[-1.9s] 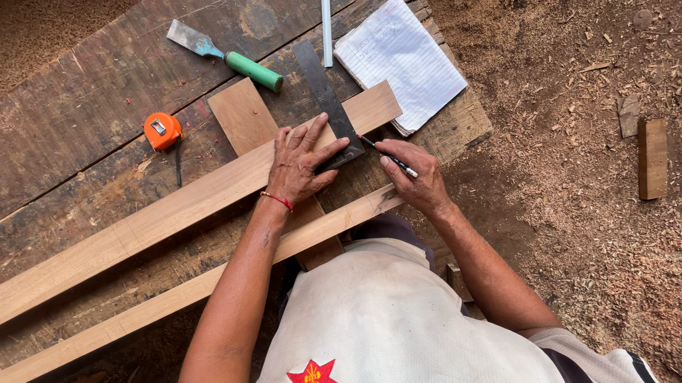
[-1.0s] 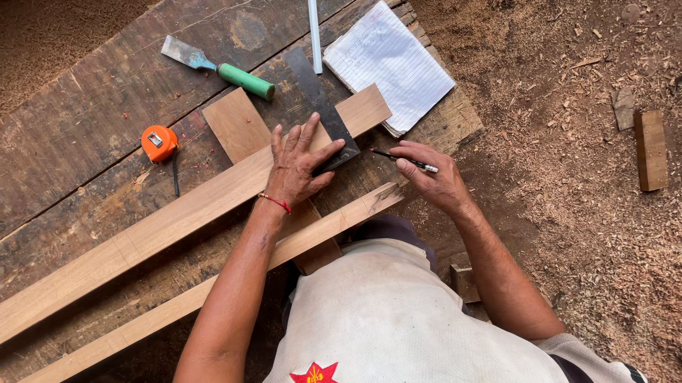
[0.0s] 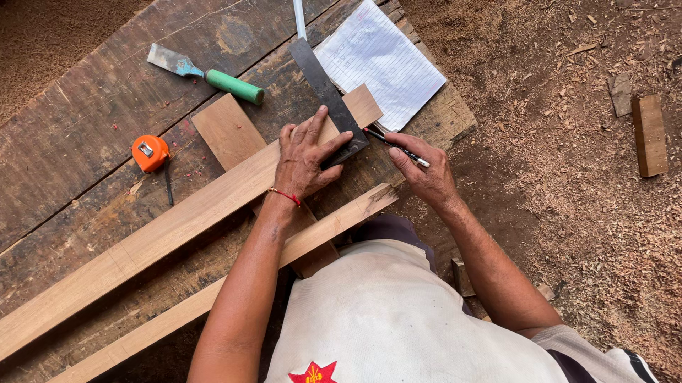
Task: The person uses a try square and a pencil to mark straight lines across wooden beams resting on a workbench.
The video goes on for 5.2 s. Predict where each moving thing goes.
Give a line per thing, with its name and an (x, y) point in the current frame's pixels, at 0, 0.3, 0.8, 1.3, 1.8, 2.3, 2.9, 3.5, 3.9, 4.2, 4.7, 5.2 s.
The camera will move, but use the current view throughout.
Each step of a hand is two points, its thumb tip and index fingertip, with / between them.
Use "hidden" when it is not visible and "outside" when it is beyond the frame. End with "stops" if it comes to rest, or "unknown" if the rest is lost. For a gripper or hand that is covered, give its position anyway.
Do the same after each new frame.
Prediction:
metal try square: (329, 98) (328, 96) (327, 97) (330, 96) (373, 90) (321, 103) (317, 100) (317, 93) (315, 92) (316, 91) (317, 90) (332, 76)
black pencil with white end: (397, 148) (393, 144) (415, 142) (379, 128) (423, 151) (388, 147) (443, 129) (406, 142) (394, 150) (394, 144) (408, 144) (438, 136)
long wooden beam with square ends: (160, 234) (160, 234) (160, 234) (146, 251) (164, 241) (171, 255) (173, 250) stops
left hand: (339, 169)/(350, 136) (339, 170)/(351, 136) (338, 171)/(350, 136) (339, 159)/(330, 126) (330, 155)/(307, 129) (339, 173)/(333, 133) (339, 171)/(341, 138) (339, 169)/(344, 134) (337, 170)/(344, 135) (337, 168)/(344, 134) (337, 167)/(344, 133) (353, 155)/(361, 118)
right hand: (391, 153)/(389, 139) (385, 149)/(383, 133) (394, 141)/(390, 143) (371, 133)/(368, 139) (407, 141)/(399, 142) (366, 147)/(364, 146) (462, 98)/(434, 122) (402, 144)/(395, 132) (386, 150)/(381, 139) (387, 143)/(382, 134) (400, 142)/(397, 138) (428, 135)/(423, 125)

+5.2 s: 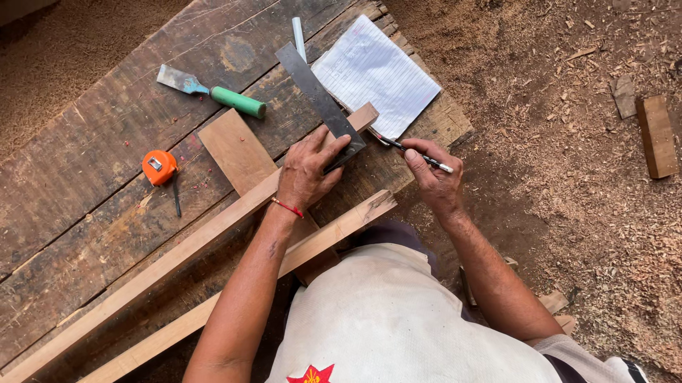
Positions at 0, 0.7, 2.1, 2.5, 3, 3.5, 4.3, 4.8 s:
metal try square: (321, 99) (326, 101) (333, 119) (254, 177) (88, 287) (74, 294) (66, 290) (68, 288)
black pencil with white end: (418, 154) (405, 153) (404, 176) (373, 204) (225, 289) (169, 324) (113, 329) (104, 330)
left hand: (341, 172)/(347, 137) (345, 172)/(351, 139) (338, 178)/(347, 146) (266, 242)/(271, 214) (118, 346)/(109, 324) (105, 350)/(94, 330) (99, 350)/(87, 326) (99, 349)/(88, 325)
right hand: (408, 153)/(403, 144) (397, 154)/(394, 144) (400, 172)/(395, 164) (365, 200)/(364, 194) (219, 288)/(218, 277) (155, 317)/(154, 309) (105, 330)/(94, 317) (94, 331)/(84, 316)

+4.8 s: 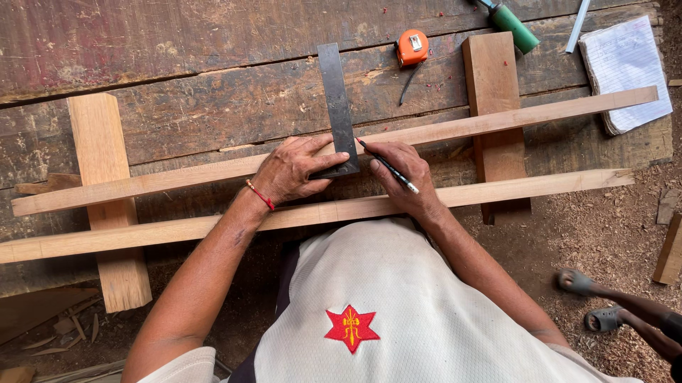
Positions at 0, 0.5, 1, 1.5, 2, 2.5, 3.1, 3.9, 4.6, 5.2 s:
metal try square: (339, 110) (337, 110) (339, 109) (351, 107) (353, 106) (355, 107) (323, 133) (216, 179) (108, 188) (106, 182)
black pencil with white end: (388, 166) (382, 165) (409, 179) (416, 171) (410, 168) (400, 167) (444, 157) (221, 239) (83, 286) (77, 267)
left hand: (325, 184)/(347, 156) (324, 185)/(346, 155) (326, 185)/(347, 156) (341, 182)/(361, 153) (344, 182)/(363, 153) (346, 183)/(365, 154) (325, 164)/(327, 121) (228, 232)/(232, 204) (50, 283)/(100, 268) (75, 265)/(75, 251)
right hand: (372, 164)/(370, 145) (364, 164)/(364, 142) (388, 175)/(388, 162) (400, 166)/(400, 150) (392, 165)/(392, 146) (383, 165)/(384, 144) (414, 168)/(410, 163) (262, 238)/(259, 208) (161, 229)/(146, 211) (162, 226)/(144, 210)

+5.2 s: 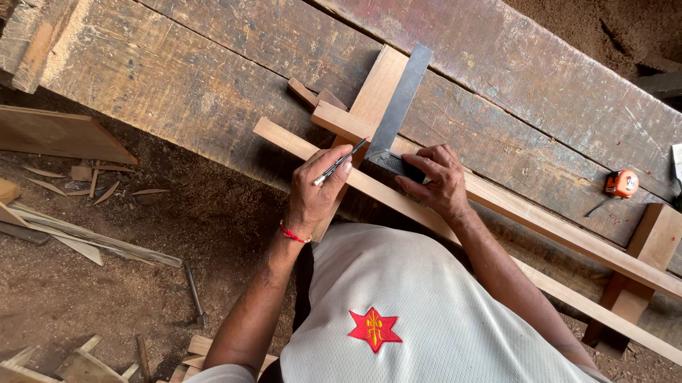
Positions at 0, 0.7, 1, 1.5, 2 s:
black pencil with white end: (340, 163) (342, 158) (343, 165) (356, 150) (339, 172)
left hand: (348, 162)/(349, 146) (350, 158)/(352, 143) (352, 162)/(354, 149) (362, 153)/(365, 138) (345, 171)/(349, 162)

